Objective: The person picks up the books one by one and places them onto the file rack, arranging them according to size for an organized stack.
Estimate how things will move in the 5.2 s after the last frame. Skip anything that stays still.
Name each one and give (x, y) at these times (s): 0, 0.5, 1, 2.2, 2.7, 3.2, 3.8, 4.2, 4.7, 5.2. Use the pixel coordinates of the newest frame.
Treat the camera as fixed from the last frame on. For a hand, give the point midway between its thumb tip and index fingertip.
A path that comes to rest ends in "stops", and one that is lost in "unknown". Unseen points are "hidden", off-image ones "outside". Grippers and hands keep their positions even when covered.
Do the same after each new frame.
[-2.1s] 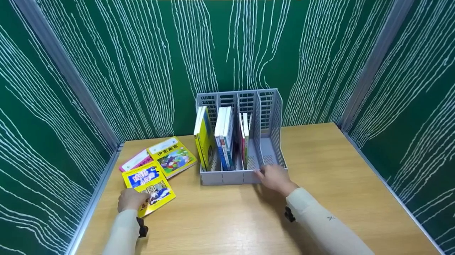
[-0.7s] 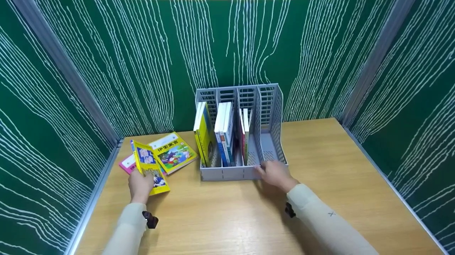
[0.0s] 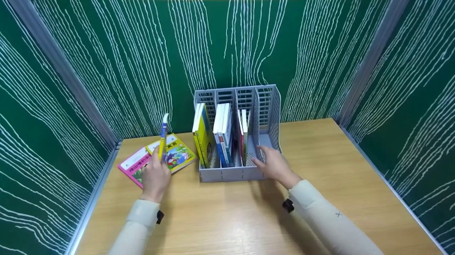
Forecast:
yellow book with blue title panel: (164, 139) (186, 133) (200, 139) (224, 140) (244, 126) (271, 117) (277, 119) (261, 127) (251, 127) (248, 131)
left hand: (170, 153) (187, 149) (205, 151) (216, 153) (205, 149) (213, 156) (223, 166) (222, 169) stops
right hand: (264, 151) (253, 145) (242, 148) (254, 137) (276, 128) (298, 121) (293, 126) (277, 132) (262, 127) (256, 128)

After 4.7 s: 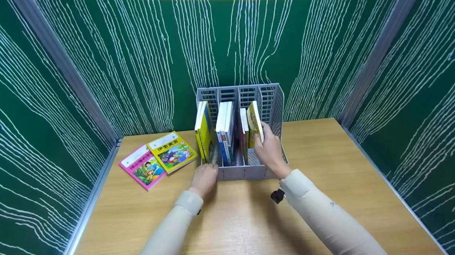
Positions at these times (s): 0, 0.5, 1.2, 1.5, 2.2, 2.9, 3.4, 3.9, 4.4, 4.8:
left hand: (222, 168) (223, 168) (223, 168) (223, 168) (223, 168) (216, 166) (184, 159) (176, 167) (178, 165) (179, 164)
right hand: (265, 126) (259, 127) (257, 132) (257, 128) (261, 128) (271, 138) (272, 152) (267, 164) stops

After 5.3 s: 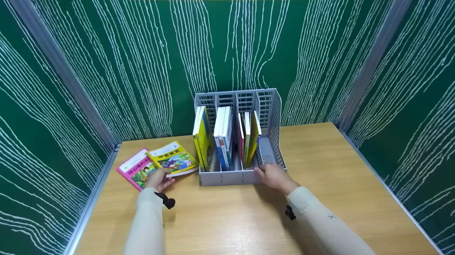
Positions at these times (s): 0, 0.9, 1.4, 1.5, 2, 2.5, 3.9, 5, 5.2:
yellow storybook with white header: (173, 159) (172, 159) (163, 137) (162, 132) (188, 115) (219, 124) (279, 110) (278, 130) (274, 131)
left hand: (178, 170) (176, 165) (173, 150) (172, 148) (181, 138) (206, 140) (220, 155) (224, 173) (224, 174)
right hand: (267, 171) (266, 171) (267, 161) (267, 157) (260, 140) (249, 138) (302, 120) (292, 138) (288, 138)

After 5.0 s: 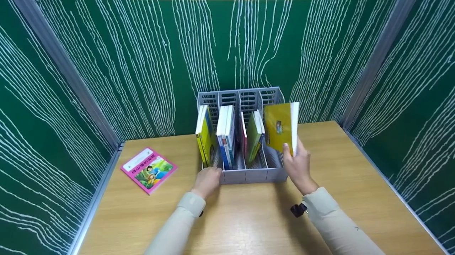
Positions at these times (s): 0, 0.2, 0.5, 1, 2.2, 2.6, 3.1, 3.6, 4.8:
yellow storybook with white header: (282, 128) (277, 129) (272, 130) (268, 134) stops
left hand: (227, 172) (227, 172) (227, 172) (229, 171) (227, 172) (226, 167) (191, 168) (160, 173) (162, 183)
right hand: (296, 137) (291, 137) (284, 134) (278, 136) (277, 136) (281, 136) (280, 155) (273, 166) (270, 169)

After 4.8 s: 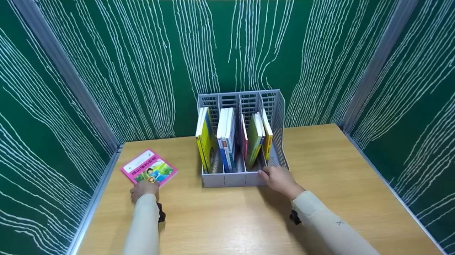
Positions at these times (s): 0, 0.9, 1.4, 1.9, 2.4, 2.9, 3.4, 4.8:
pink storybook: (149, 171) (162, 173) (165, 170) (169, 157) (177, 137) (199, 119) (225, 126) (272, 123)
left hand: (161, 185) (167, 185) (167, 179) (175, 164) (184, 153) (193, 143) (217, 142) (223, 148)
right hand: (270, 172) (270, 173) (270, 173) (270, 169) (272, 155) (271, 143) (262, 143) (303, 127)

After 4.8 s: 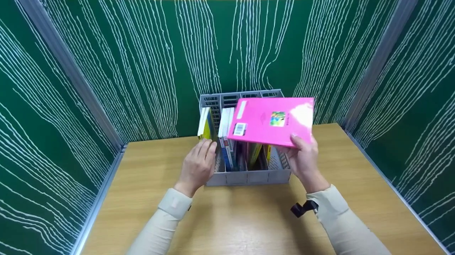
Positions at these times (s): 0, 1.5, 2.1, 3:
pink storybook: (272, 122) (285, 128) (276, 132) (270, 134)
left hand: (225, 146) (229, 173) stops
right hand: (303, 126) (297, 134) (285, 134) (279, 137)

